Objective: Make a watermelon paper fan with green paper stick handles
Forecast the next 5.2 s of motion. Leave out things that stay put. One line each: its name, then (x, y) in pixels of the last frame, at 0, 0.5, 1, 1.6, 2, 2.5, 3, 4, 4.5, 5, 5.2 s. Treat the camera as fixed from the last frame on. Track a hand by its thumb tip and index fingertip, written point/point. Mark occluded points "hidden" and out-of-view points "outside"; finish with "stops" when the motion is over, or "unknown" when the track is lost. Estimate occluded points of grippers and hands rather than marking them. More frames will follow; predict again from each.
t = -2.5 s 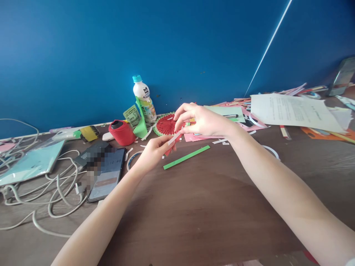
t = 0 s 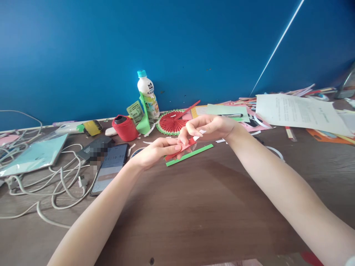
red pleated paper fan: (180, 149) (179, 149) (180, 150) (179, 150) (178, 151) (177, 150) (176, 150) (175, 151) (173, 144) stops
white tape backing strip: (197, 137) (196, 139) (190, 141) (182, 145) (180, 147) (180, 146) (181, 145) (182, 144) (180, 133) (188, 134) (190, 131)
left hand: (183, 148)/(188, 153) (183, 146)/(188, 153) (183, 147)/(188, 156) (183, 147)/(189, 155) (183, 147)/(183, 158) (181, 146)/(180, 159) (181, 143)/(182, 156) (184, 146)/(186, 154) (175, 140)/(181, 143) stops
right hand: (198, 132)/(202, 136) (197, 135)/(201, 141) (193, 139)/(195, 145) (188, 145)/(187, 147) (187, 146)/(185, 147) (187, 146)/(179, 143) (187, 144)/(181, 140) (182, 145)/(182, 142) (186, 129)/(182, 132) (186, 134)/(190, 132) (187, 128)/(191, 130)

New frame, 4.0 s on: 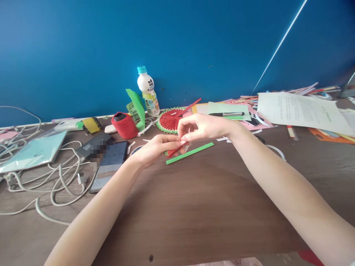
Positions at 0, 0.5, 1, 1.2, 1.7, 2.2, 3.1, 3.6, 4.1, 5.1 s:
red pleated paper fan: (175, 149) (173, 141) (175, 142) (175, 143) (173, 141) (175, 141) (174, 145) (179, 138) (178, 134) (175, 139)
white tape backing strip: (183, 142) (180, 130) (188, 131) (190, 128) (187, 133) (185, 134) hidden hidden hidden hidden
left hand: (184, 144)/(186, 152) (175, 138)/(181, 141) (176, 140)/(183, 143) (176, 140)/(182, 141) (172, 139)/(176, 130) (175, 140)/(177, 132) (173, 142)/(175, 132) (175, 131)/(179, 133) (183, 136)/(185, 140) (177, 139)/(177, 146)
right hand: (182, 143)/(182, 140) (187, 126)/(182, 129) (186, 131)/(190, 129) (187, 125)/(191, 127) (180, 130)/(183, 130) (177, 132)/(184, 132) (173, 134)/(170, 124) (177, 129)/(181, 126) (177, 127)/(182, 124) (173, 134)/(174, 128)

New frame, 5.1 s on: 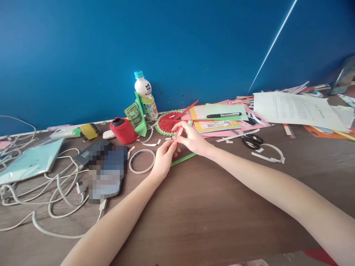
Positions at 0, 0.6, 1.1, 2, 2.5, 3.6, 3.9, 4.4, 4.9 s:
red pleated paper fan: (175, 143) (182, 141) (177, 143) stops
left hand: (177, 143)/(178, 149) (181, 146)/(184, 149) (182, 149)/(182, 144) (182, 150)/(184, 145) (183, 151)/(184, 145) (185, 152)/(183, 150) (184, 152)/(183, 149) (183, 150)/(183, 144) (183, 150)/(183, 146)
right hand: (173, 138)/(174, 132) (183, 136)/(184, 130) (182, 143)/(179, 138) (183, 145)/(177, 143) (182, 145)/(179, 144) (183, 145)/(181, 145) (185, 144)/(183, 148) (186, 143)/(186, 147) (184, 144)/(183, 145)

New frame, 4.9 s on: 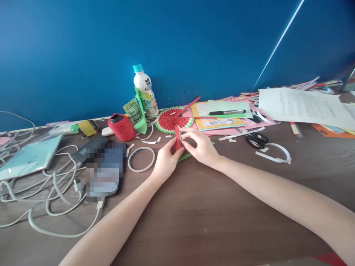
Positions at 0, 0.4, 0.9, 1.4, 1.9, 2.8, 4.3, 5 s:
red pleated paper fan: (177, 141) (179, 142) (174, 139) (177, 133) (165, 131) (179, 131) (163, 130) (170, 133)
green paper stick: (187, 156) (187, 156) (187, 156) (187, 156) (187, 156) (187, 156) (198, 151) (197, 142)
white tape backing strip: hidden (182, 131) (187, 132) (197, 121) (194, 124) hidden hidden hidden
left hand: (184, 148)/(183, 144) (186, 150)/(184, 147) (177, 144)/(178, 135) (173, 139)/(179, 137) (164, 135)/(168, 137) (179, 141)/(178, 135) (169, 140)/(164, 134) (175, 142)/(168, 136)
right hand: (185, 142)/(184, 143) (186, 141)/(186, 144) (191, 133)/(193, 135) (203, 118)/(208, 117) (213, 118)/(204, 118) (180, 137)/(177, 137) (182, 156)/(183, 153) (183, 125)/(185, 133)

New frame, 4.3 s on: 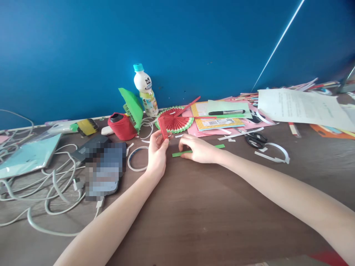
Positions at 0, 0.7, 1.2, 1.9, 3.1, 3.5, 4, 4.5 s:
red pleated paper fan: (163, 129) (170, 133) (173, 134) (176, 134) (181, 134) (182, 133) (184, 134) (185, 135)
green paper stick: (197, 151) (197, 142) stops
left hand: (169, 139)/(164, 133) (174, 142)/(168, 136) (175, 142)/(171, 137) (179, 144)/(177, 137) (187, 145)/(184, 137) (188, 147)/(184, 136) (192, 149)/(186, 135) (194, 150)/(188, 137)
right hand: (182, 156)/(182, 153) (183, 124)/(185, 132) (182, 126)/(186, 135) (180, 126)/(185, 134) (183, 122)/(180, 129) (185, 122)/(180, 128) (188, 121)/(181, 126) (188, 123)/(182, 125)

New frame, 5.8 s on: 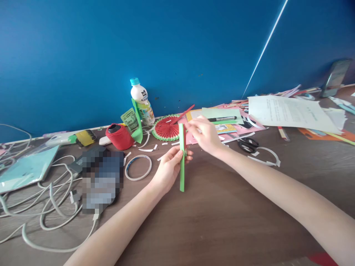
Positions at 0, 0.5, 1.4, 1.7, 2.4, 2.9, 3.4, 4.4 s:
red pleated paper fan: (185, 144) (189, 144) (176, 137) (174, 137) (168, 135) (170, 136) (172, 138) (173, 141)
green paper stick: (182, 157) (185, 159) (170, 149) (167, 150) (163, 141) (164, 142) (168, 143) (169, 144)
green paper stick: (224, 123) (224, 123) (215, 124) (216, 116) hidden hidden hidden hidden
left hand: (185, 151)/(187, 149) (187, 154)/(196, 149) (174, 139)/(179, 150) (171, 138)/(179, 151) (171, 140)/(174, 146) (172, 141)/(174, 149) (177, 143)/(180, 143) (182, 144)/(182, 141)
right hand: (185, 124)/(187, 132) (213, 125)/(209, 123) (213, 124)/(206, 123) (214, 117)/(207, 116) (181, 133)/(187, 145) (181, 133)/(188, 145) (179, 134)/(183, 144) (176, 137)/(182, 139)

